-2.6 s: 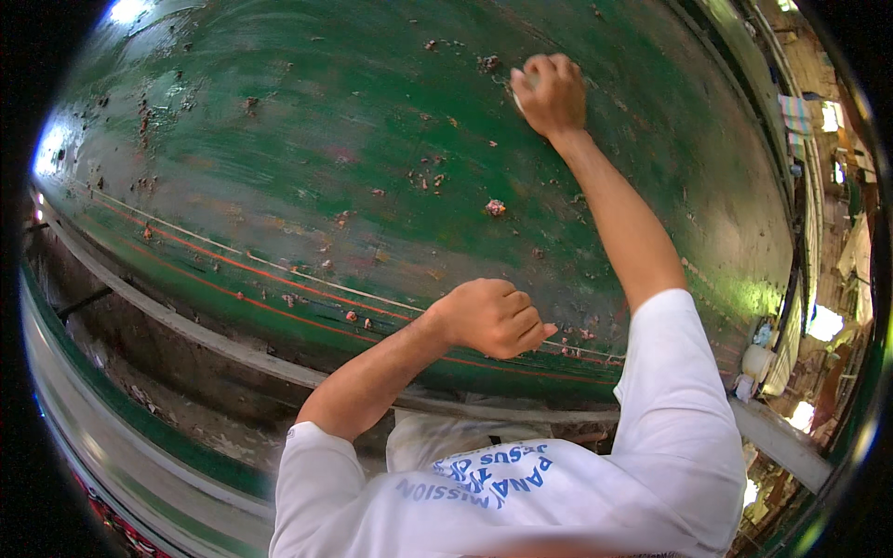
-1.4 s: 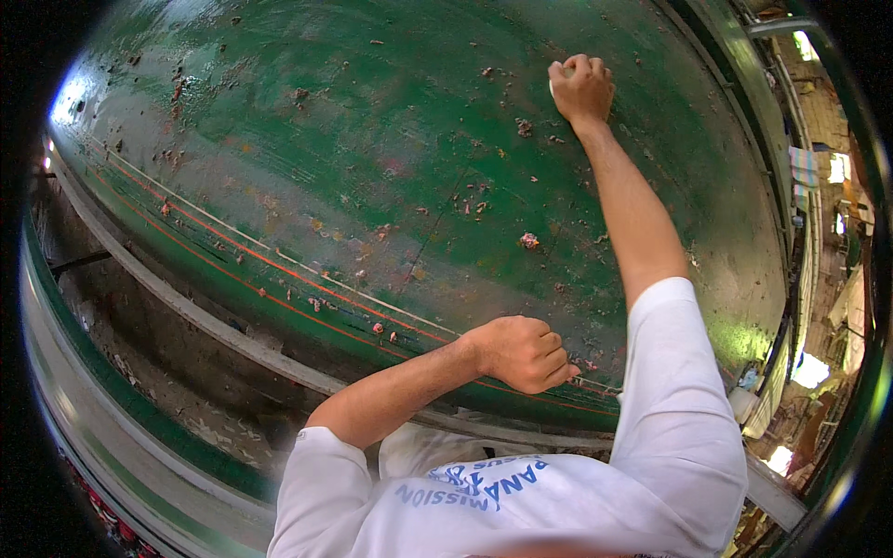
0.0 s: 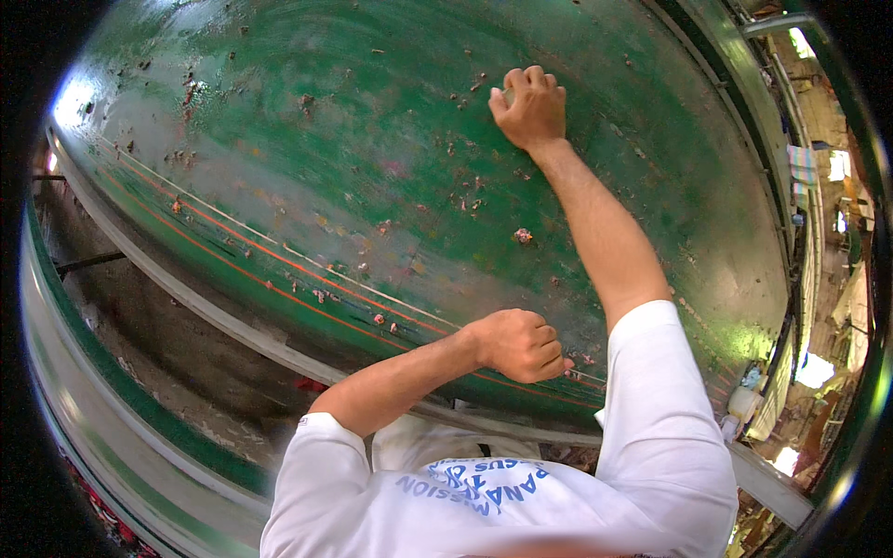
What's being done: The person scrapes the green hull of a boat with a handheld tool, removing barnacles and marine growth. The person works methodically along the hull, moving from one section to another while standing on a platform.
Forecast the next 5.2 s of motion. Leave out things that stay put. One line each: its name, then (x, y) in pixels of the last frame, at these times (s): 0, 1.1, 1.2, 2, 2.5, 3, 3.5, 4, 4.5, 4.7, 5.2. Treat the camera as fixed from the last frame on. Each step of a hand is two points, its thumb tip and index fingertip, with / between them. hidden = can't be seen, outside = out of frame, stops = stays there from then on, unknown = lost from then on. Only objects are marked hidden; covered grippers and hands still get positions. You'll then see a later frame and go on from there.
small white scraper: (505, 98) (519, 124) (490, 152) (588, 144) (594, 97) hidden hidden hidden (604, 118) hidden hidden
left hand: (566, 362)/(535, 359) (563, 357)/(530, 359) (562, 352)/(526, 358) (550, 333)/(515, 343) (540, 323)/(504, 334) (538, 343)/(512, 350) (557, 361)/(541, 360) (557, 359)/(538, 362) (553, 354)/(536, 359) (552, 344)/(536, 350) (555, 357)/(543, 360)
right hand: (489, 97)/(504, 87) (502, 122)/(518, 114) (481, 148)/(495, 134) (585, 123)/(597, 120) (596, 76)/(607, 74) (560, 76)/(572, 74) (556, 74)/(571, 68) (584, 87)/(595, 80) (595, 115)/(604, 105) (621, 98)/(632, 92) (639, 111)/(652, 104)

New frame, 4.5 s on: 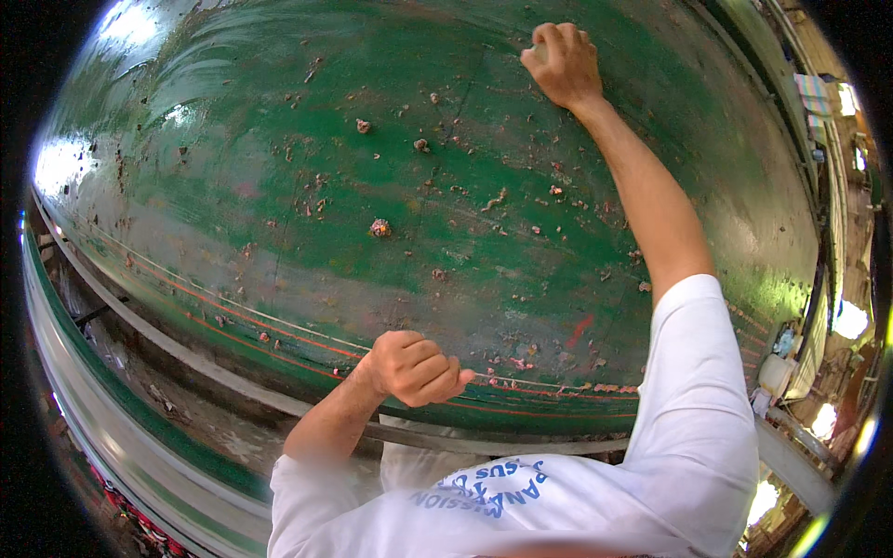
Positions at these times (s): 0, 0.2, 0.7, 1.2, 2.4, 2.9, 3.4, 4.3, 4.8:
small white scraper: (537, 54) hidden hidden hidden (606, 105) hidden hidden (567, 311) (500, 344)
left hand: (467, 364)/(442, 370) (464, 351)/(441, 359) (471, 368)/(454, 371) (489, 400)/(456, 401) (554, 445)/(528, 443) (542, 387)/(517, 399) (546, 395)/(520, 406) (476, 400)/(461, 416) (428, 392)/(406, 414)
right hand: (523, 53)/(536, 39) (559, 27)/(574, 17) (588, 38)/(606, 28) (615, 64)/(630, 61) (599, 88)/(608, 78) (600, 105)/(606, 94) (598, 111)/(606, 98) (559, 311)/(576, 298) (490, 342)/(508, 326)

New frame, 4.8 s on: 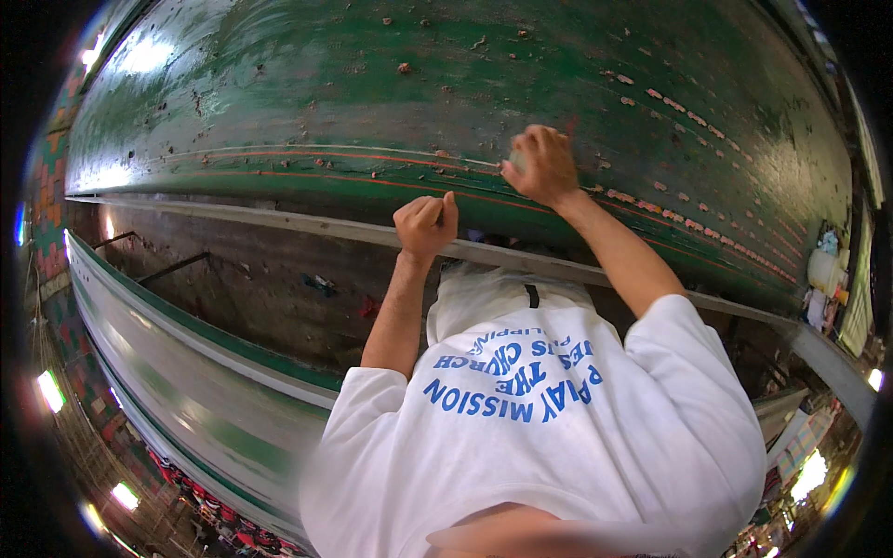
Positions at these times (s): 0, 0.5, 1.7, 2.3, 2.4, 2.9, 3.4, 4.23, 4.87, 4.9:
small white scraper: (515, 163) (472, 112) (544, 74) (570, 68) (554, 84) (541, 118) (512, 110) (570, 134) (567, 150) (570, 152)
left hand: (451, 189)/(434, 219) (461, 193)/(443, 218) (462, 201)/(445, 226) (461, 205)/(445, 228) (458, 206)/(442, 230) (456, 205)/(443, 228) (454, 199)/(442, 222) (676, 338)/(668, 335) (521, 224)/(511, 231) (520, 224)/(511, 230)
right hand: (506, 163)/(517, 144) (471, 111)/(484, 98) (536, 69)/(549, 63) (564, 65)/(575, 57) (545, 82)/(555, 72) (540, 119)/(547, 102) (505, 107)/(512, 93) (571, 131)/(580, 121) (569, 142)/(580, 135) (563, 151)/(574, 143)

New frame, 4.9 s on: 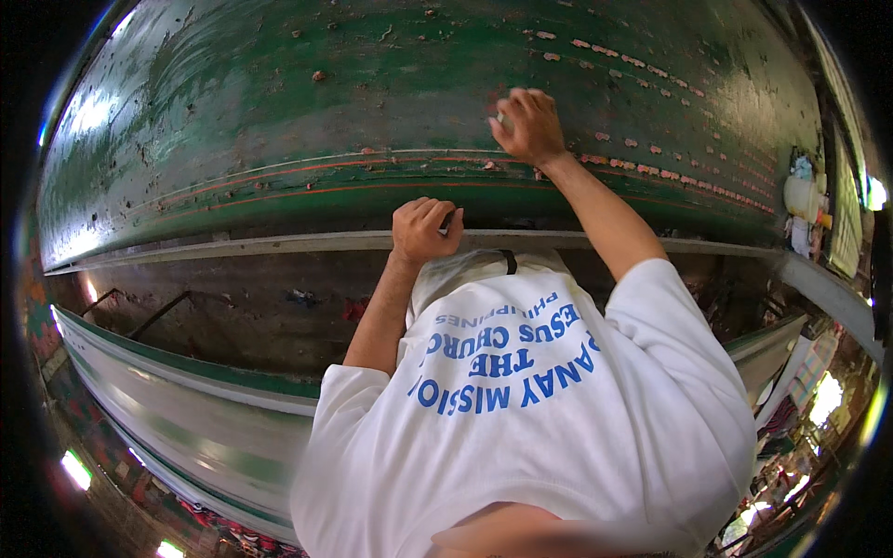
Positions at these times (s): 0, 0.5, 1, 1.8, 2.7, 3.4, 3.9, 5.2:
small white scraper: (501, 120) (507, 105) (471, 126) (530, 108) (538, 144) (551, 85) (535, 111) (512, 89)
left hand: (458, 202)/(450, 211) (455, 196)/(444, 217) (480, 194)/(471, 216) (467, 181)/(461, 201) (474, 180)/(466, 199) (480, 176)/(472, 190) (476, 182)/(470, 199) (481, 183)/(473, 198)
right hand: (494, 120)/(503, 110) (499, 103)/(503, 96) (473, 127)/(474, 116) (528, 109)/(530, 97) (534, 142)/(534, 129) (544, 76)/(551, 75) (529, 105)/(534, 100) (503, 88)/(510, 82)

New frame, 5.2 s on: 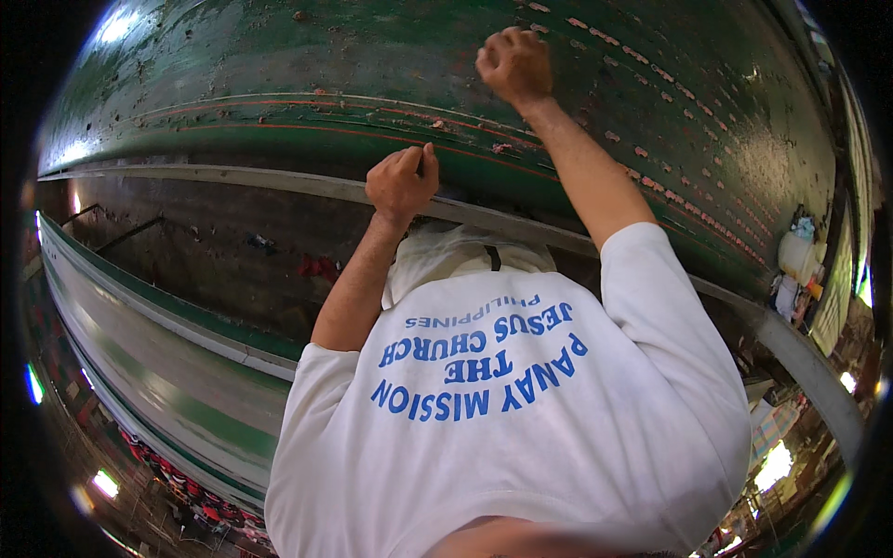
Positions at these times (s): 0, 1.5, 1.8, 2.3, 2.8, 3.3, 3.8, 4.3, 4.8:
small white scraper: (490, 59) (566, 71) (565, 91) (580, 88) (554, 122) (572, 97) (581, 78) (567, 129) (560, 133)
left hand: (430, 146)/(420, 161) (433, 144)/(421, 162) (432, 146)/(420, 166) (430, 145)/(418, 169) (427, 145)/(417, 162) (427, 142)/(417, 157) (533, 160)/(522, 180) stops
right hand: (480, 56)/(489, 51) (555, 62)/(566, 58) (552, 82)/(565, 76) (569, 78)/(581, 72) (546, 117)/(556, 110) (565, 90)/(576, 84) (573, 71)/(584, 71) (563, 125)/(571, 115) (555, 128)/(564, 119)

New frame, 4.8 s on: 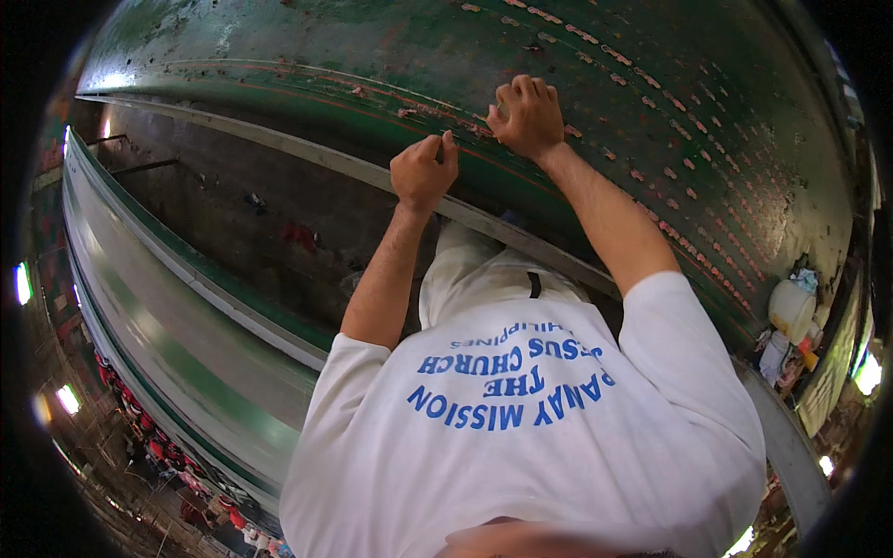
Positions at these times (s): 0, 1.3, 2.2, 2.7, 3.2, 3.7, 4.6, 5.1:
small white scraper: (498, 112) (468, 122) (626, 185) (588, 105) (572, 133) (576, 127) (565, 150) (544, 122)
left hand: (453, 131)/(439, 155) (451, 156)/(434, 171) (442, 160)/(423, 172) (444, 155)/(423, 167) (451, 157)/(432, 169) (454, 166)/(432, 175) stops
right hand: (494, 106)/(504, 98) (461, 124)/(469, 109) (610, 167)/(625, 165) (582, 92)/(591, 96) (578, 108)/(586, 113) (582, 102)/(588, 109) (573, 122)/(579, 125) (547, 97)/(554, 100)

